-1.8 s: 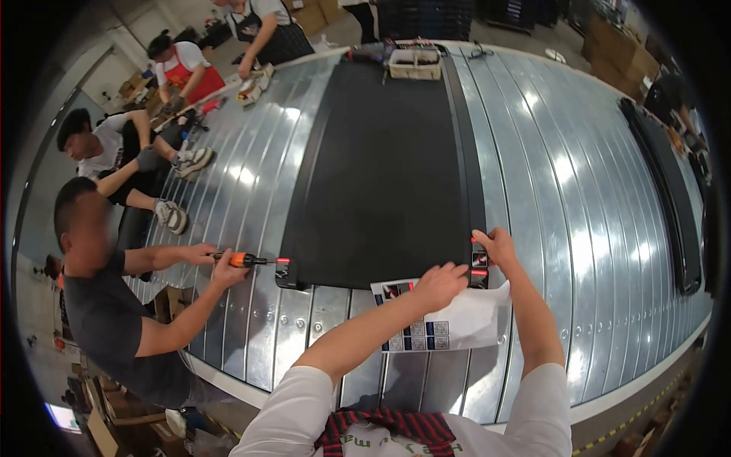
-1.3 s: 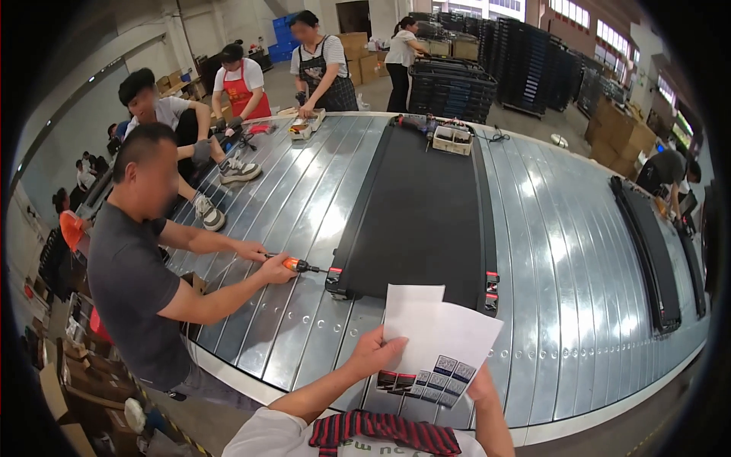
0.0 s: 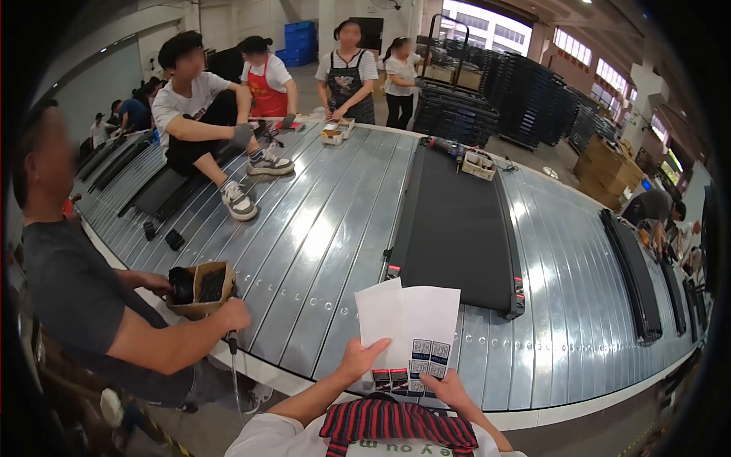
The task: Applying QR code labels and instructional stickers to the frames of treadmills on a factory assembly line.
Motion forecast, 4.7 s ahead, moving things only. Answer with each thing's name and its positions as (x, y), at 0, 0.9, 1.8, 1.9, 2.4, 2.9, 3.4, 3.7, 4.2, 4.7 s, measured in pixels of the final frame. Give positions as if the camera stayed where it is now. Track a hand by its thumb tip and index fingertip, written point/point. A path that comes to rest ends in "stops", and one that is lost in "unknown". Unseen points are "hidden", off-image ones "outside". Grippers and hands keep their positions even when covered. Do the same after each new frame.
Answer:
white sticker backing sheets: (411, 337) (346, 355) (333, 340) (342, 330) (399, 347) (394, 342) (367, 330) (382, 330) (408, 337) (388, 325)
left hand: (388, 340)/(390, 337) (330, 361)/(325, 365) (314, 341)/(324, 344) (329, 332)/(341, 335) (377, 347)/(383, 344) (371, 337)/(378, 335) (348, 327)/(349, 326) (365, 327)/(365, 325) (393, 337)/(391, 334) (372, 323)/(369, 317)
right hand: (423, 377)/(420, 372) (427, 382)/(429, 389) (416, 385)/(414, 397) (409, 381)/(405, 394) (403, 380)/(395, 391) (402, 344)/(384, 354) (424, 330)/(395, 334) (413, 357)/(406, 354) (437, 363)/(430, 360) (418, 352)/(412, 350)

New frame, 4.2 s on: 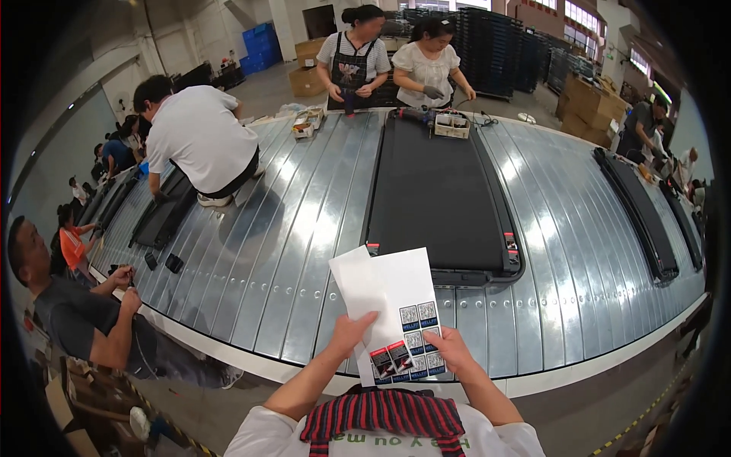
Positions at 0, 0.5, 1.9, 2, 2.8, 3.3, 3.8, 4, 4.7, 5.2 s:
white sticker backing sheets: (391, 313) (368, 304) (332, 289) (330, 286) (293, 275) (284, 275) (275, 280) (298, 284) (351, 301) (349, 282)
left hand: (374, 315)/(374, 312) (352, 304)/(350, 299) (309, 290)/(316, 282) (307, 288)/(314, 281) (292, 285)/(308, 274) (277, 288)/(295, 278) (265, 287)/(280, 277) (291, 296)/(302, 285) (349, 318)/(366, 305) (353, 293)/(361, 296)
right hand: (426, 335)/(419, 333) (401, 327)/(396, 325) (365, 299)/(365, 296) (379, 292)/(382, 284) (317, 289)/(320, 280) (304, 296)/(308, 291) (326, 287)/(324, 289) (342, 296)/(342, 294) (389, 314)/(386, 312) (356, 291)/(357, 290)

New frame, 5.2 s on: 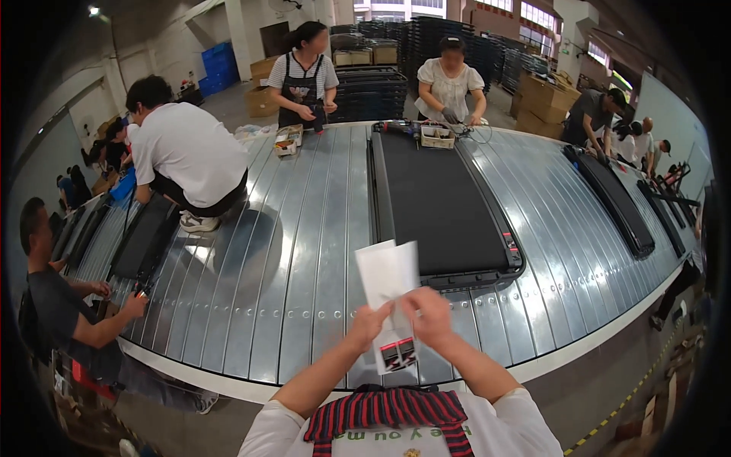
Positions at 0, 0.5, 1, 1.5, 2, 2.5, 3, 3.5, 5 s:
white sticker backing sheets: (389, 295) (408, 283) (418, 298) (420, 301) (363, 320) (353, 319) (374, 293) (373, 292) (349, 308)
blue and white QR code sticker: hidden (374, 297) (388, 324) (398, 328) (436, 264) (397, 249) (389, 251) hidden (389, 248)
left hand: (390, 306)/(394, 307) (397, 301)/(399, 296) (404, 322)/(408, 315) (409, 315)/(411, 311) (349, 317)/(352, 317) (349, 307)/(350, 306) (372, 282)/(375, 281) (372, 281)/(376, 279) (340, 299)/(342, 297)
right hand: (406, 302)/(407, 300) (398, 296)/(398, 293) (406, 318)/(403, 312) (414, 328)/(415, 323) (447, 267)/(448, 272) (404, 253)/(406, 256) (397, 255)/(399, 258) unknown

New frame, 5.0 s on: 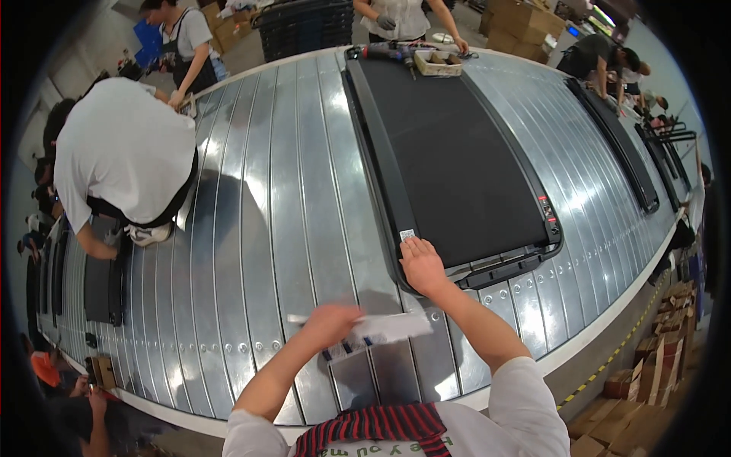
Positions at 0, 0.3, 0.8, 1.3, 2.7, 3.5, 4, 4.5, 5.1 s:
white sticker backing sheets: (371, 331) (292, 361) (271, 363) (277, 363) (274, 369) (278, 387) (279, 385) (273, 389) (268, 383)
left hand: (356, 322)/(358, 318) (264, 360)/(263, 353) (250, 368)/(249, 361) (263, 367)/(259, 358) (257, 380)/(253, 373) (261, 399)/(258, 394) (262, 396)/(262, 394) (260, 398)/(256, 394) (253, 392)/(251, 389)
right hand: (403, 261)/(406, 246) (395, 247)/(402, 233) (543, 221)/(572, 189) (416, 348)/(425, 329) (552, 275)/(549, 280) (444, 183)/(459, 155) (192, 293)/(181, 221) (241, 346)/(237, 333) (394, 346)/(393, 353)

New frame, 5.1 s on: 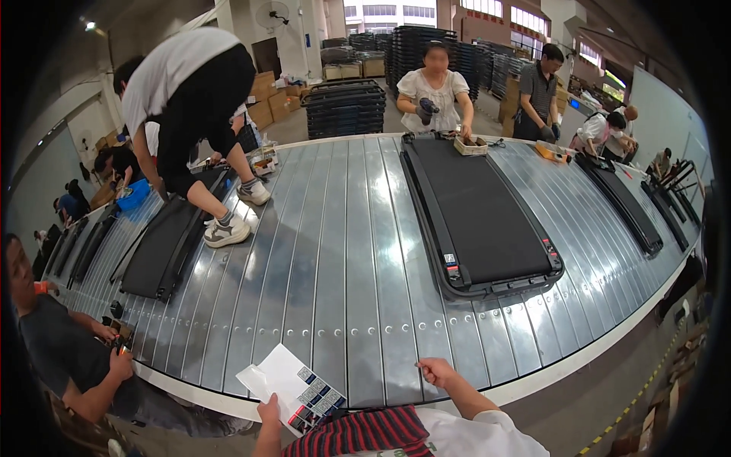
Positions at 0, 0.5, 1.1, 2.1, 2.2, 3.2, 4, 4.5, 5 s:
white sticker backing sheets: (291, 391) (282, 391) (280, 389) (269, 388) (269, 387) (240, 352) (277, 294) (219, 350) (231, 379)
left hand: (275, 395)/(272, 394) (266, 396)/(264, 395) (261, 393)/(259, 392) (251, 392)/(249, 392) (250, 393)/(248, 392) (224, 360)/(225, 363) (254, 289)/(252, 284) (211, 335)/(213, 332) (219, 383)/(222, 383)
right hand: (420, 360)/(419, 366) (400, 359)/(404, 366) (376, 373)/(387, 376) (360, 381)/(369, 383) (359, 380)/(369, 383) (355, 373)/(360, 381) (427, 252)/(457, 224) (555, 189)/(583, 185) (359, 324)/(364, 318)

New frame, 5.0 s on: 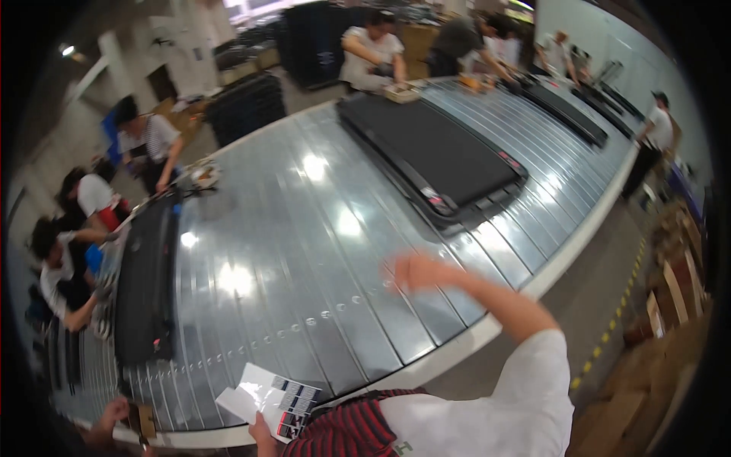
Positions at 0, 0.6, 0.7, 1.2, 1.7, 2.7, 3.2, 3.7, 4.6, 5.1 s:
white sticker backing sheets: (271, 401) (253, 389) (257, 387) (284, 397) (319, 415) (376, 425) (412, 363) (377, 371) (346, 377) (329, 381)
left hand: (262, 411)/(264, 409) (245, 404)/(244, 397) (247, 406)/(246, 398) (265, 414)/(265, 408) (304, 428)/(300, 424) (359, 435)/(361, 425) (393, 377)/(392, 366) (354, 385)/(358, 374) (329, 386)/(330, 374) (316, 391)/(320, 379)
right hand: (394, 280)/(393, 274) (328, 376)/(325, 369) (318, 382)/(310, 371) (313, 396)/(305, 389) (345, 422)/(323, 390) (397, 426)/(382, 417) (428, 345)/(413, 349) (396, 361)/(382, 359) (365, 365)/(354, 363) (349, 368)/(339, 367)

